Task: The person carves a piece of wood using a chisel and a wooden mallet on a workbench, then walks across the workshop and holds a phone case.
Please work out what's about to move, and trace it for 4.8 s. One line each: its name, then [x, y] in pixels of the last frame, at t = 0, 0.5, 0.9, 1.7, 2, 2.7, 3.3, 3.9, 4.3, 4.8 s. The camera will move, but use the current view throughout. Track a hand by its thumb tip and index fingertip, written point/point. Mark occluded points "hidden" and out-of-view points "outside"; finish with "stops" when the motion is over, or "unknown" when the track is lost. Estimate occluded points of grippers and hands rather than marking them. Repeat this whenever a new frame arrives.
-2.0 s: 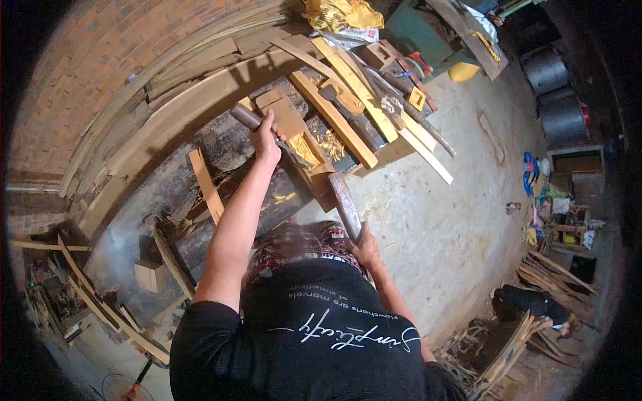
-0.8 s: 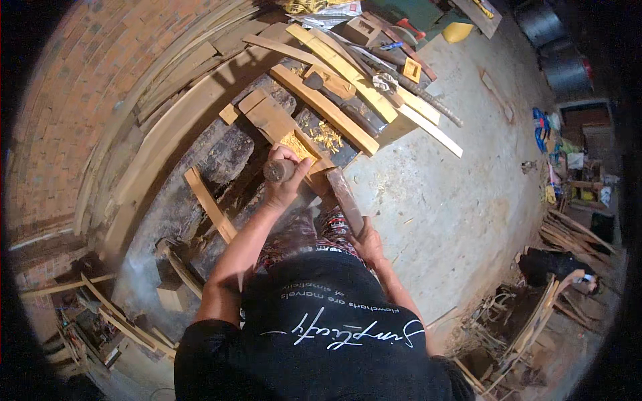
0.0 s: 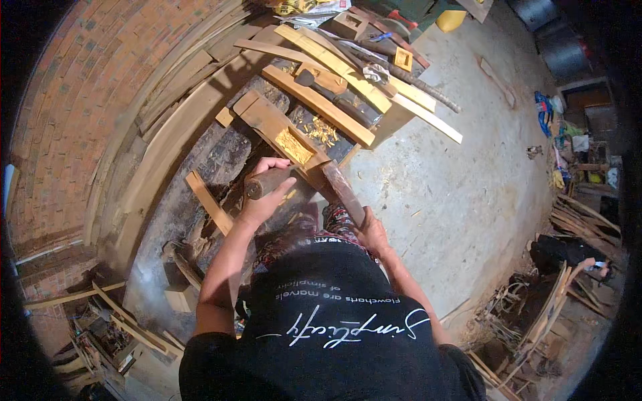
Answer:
dark wooden block mallet: [344, 194] [348, 190] [353, 186] [300, 111] [238, 133] [273, 110] [323, 127] [317, 135] [315, 138] [314, 144]
left hand: [292, 180]/[283, 167] [291, 182]/[280, 173] [285, 182]/[276, 173] [285, 181]/[275, 172] [286, 182]/[276, 170] [291, 193]/[287, 182] [286, 181]/[277, 172] [297, 183]/[288, 175] [299, 178]/[287, 175] [294, 178]/[282, 174]
right hand: [350, 227]/[363, 210] [360, 223]/[370, 211] [368, 219]/[378, 205] [346, 143]/[344, 106] [304, 156]/[287, 110] [318, 148]/[321, 106] [331, 155]/[343, 139] [330, 163]/[341, 146] [331, 166]/[339, 154] [329, 170]/[339, 159]

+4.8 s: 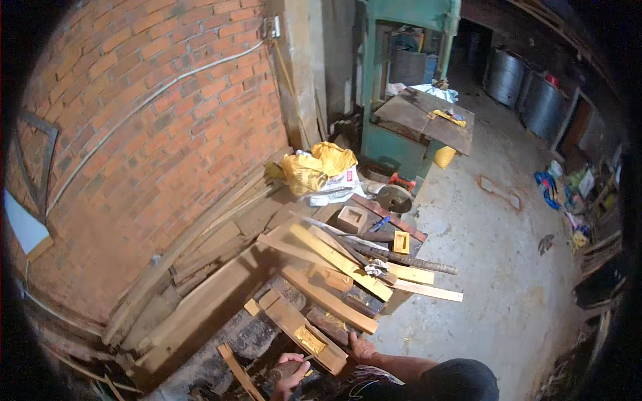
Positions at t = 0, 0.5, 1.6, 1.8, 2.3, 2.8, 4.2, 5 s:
wooden-handled chisel: [289, 368] [317, 346] [287, 370] [289, 371] [290, 370] [289, 361] [293, 383] [287, 382]
dark wooden block mallet: [330, 327] [338, 316] [294, 304] [279, 313] [260, 331] [254, 312] [292, 321] [228, 349]
left hand: [309, 364]/[300, 360] [333, 352]/[328, 344] [305, 366]/[298, 363] [306, 368]/[302, 363] [308, 366]/[300, 361] [307, 360]/[299, 356] [307, 377]/[300, 375] [304, 379]/[300, 375]
right hand: [344, 348]/[352, 337] [342, 336]/[356, 322] [322, 338]/[324, 310] [315, 350]/[315, 318] [300, 357]/[295, 326] [291, 335]/[289, 311] [308, 341]/[314, 323] [268, 368]/[254, 342]

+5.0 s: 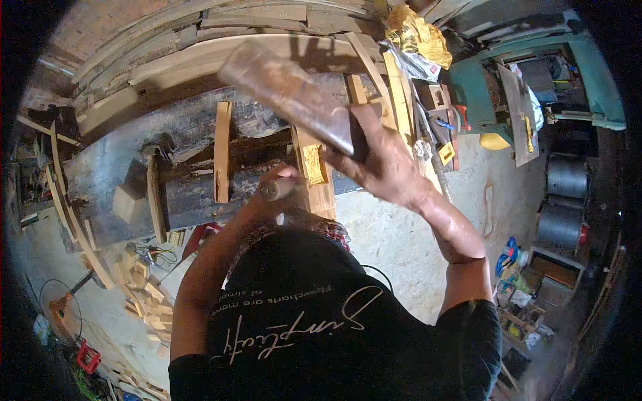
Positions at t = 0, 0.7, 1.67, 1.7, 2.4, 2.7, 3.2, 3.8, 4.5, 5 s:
wooden-handled chisel: [280, 186] hidden hidden hidden [264, 181] [269, 179] [275, 176] [276, 178] [278, 180] hidden
dark wooden block mallet: [295, 99] [295, 180] [245, 172] [244, 180] [303, 139] [300, 141] [286, 133] [271, 174] [304, 142] [289, 180]
left hand: [304, 195]/[299, 187] [311, 190]/[307, 178] [279, 190]/[274, 177] [279, 189]/[274, 176] [291, 184]/[284, 173] [295, 181]/[288, 172] [302, 182]/[295, 172] [311, 181]/[311, 170] [300, 185]/[297, 172] [300, 178]/[299, 162]
right hand: [332, 157]/[345, 114] [339, 206]/[338, 176] [314, 204]/[304, 168] [312, 208]/[303, 171] [333, 182]/[341, 147] [334, 182]/[339, 145] [328, 173]/[329, 134] [337, 200]/[336, 163] [344, 189]/[353, 153] [340, 201]/[337, 172]

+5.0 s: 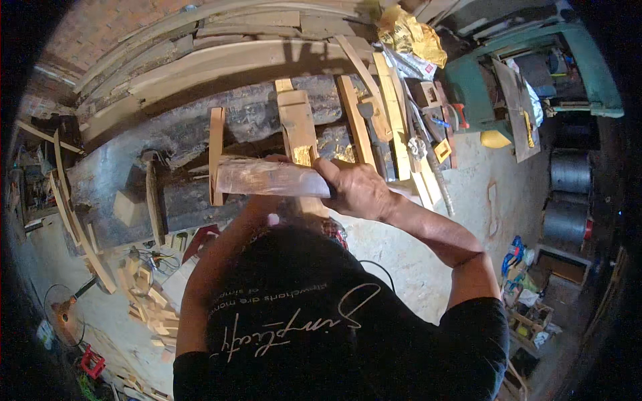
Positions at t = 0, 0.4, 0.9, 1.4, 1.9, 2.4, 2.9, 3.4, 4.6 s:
dark wooden block mallet: [274, 178] [270, 172] [237, 165] [244, 172] [297, 154] [276, 160] [283, 140] [300, 136] [292, 133]
left hand: [292, 179]/[291, 163] [284, 170]/[283, 161] [283, 173]/[280, 163] [285, 182]/[281, 172] [307, 173]/[299, 164] [304, 168]/[299, 156] [283, 169]/[281, 165] [285, 184]/[280, 175] [281, 189]/[280, 177]
right hand: [326, 197]/[321, 169] [319, 190]/[314, 157] [313, 190]/[304, 159] [314, 194]/[310, 166] [341, 185]/[336, 152] [333, 185]/[320, 153] [323, 169]/[319, 139] [335, 180]/[339, 145] [326, 185]/[332, 150]

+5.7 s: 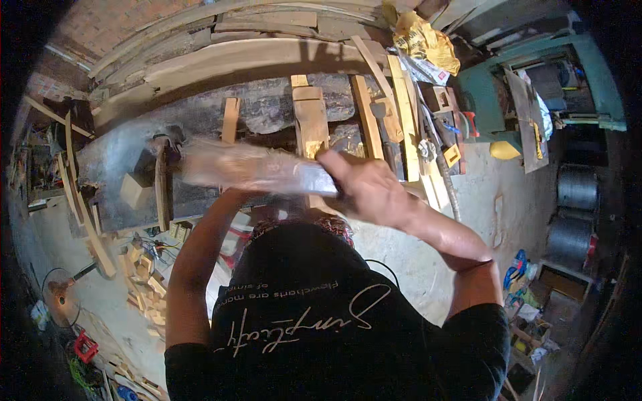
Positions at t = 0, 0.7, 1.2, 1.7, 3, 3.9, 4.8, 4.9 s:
wooden-handled chisel: hidden hidden hidden [266, 153] [286, 144] hidden hidden [294, 158]
dark wooden block mallet: [261, 170] [223, 139] [270, 153] [279, 130] [308, 115] [291, 128] [323, 128] [317, 122]
left hand: [286, 184]/[293, 165] [300, 185]/[309, 168] [295, 166]/[295, 150] [291, 164]/[289, 152] [308, 155]/[301, 145] [315, 156]/[312, 137] [310, 164]/[310, 149] [317, 151]/[313, 145]
right hand: [343, 202]/[330, 165] [314, 169]/[315, 134] [329, 168]/[318, 138] [329, 153]/[327, 132] [342, 171]/[351, 135] [351, 161]/[347, 134] [352, 167]/[346, 134] [347, 170]/[347, 128]

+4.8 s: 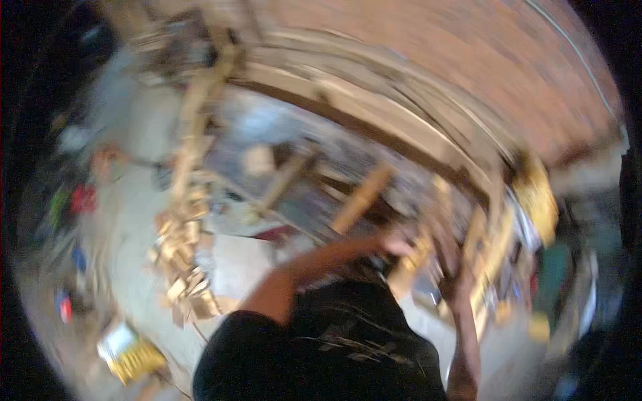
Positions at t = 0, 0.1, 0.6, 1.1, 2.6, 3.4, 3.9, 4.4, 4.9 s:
wooden-handled chisel: hidden [403, 241] [423, 247] [428, 245] [403, 250] [397, 252] [394, 254] [398, 230] [408, 249]
dark wooden block mallet: [441, 236] [443, 230] [468, 231] [460, 232] [453, 228] [420, 233] [433, 235] [455, 235] [449, 228]
left hand: [412, 254]/[419, 243] [422, 248]/[422, 241] [428, 257]/[432, 250] [423, 260]/[431, 246] [411, 262]/[416, 249] [397, 251]/[406, 238] [399, 270]/[407, 260] [409, 249]/[413, 238] [415, 260]/[421, 248]
right hand: [441, 277]/[454, 250] [438, 277]/[459, 249] [456, 277]/[481, 256] [450, 281]/[471, 264] [449, 287]/[472, 268] [445, 281]/[458, 262] [433, 283]/[450, 267] [447, 289]/[466, 272] [449, 290]/[470, 270]

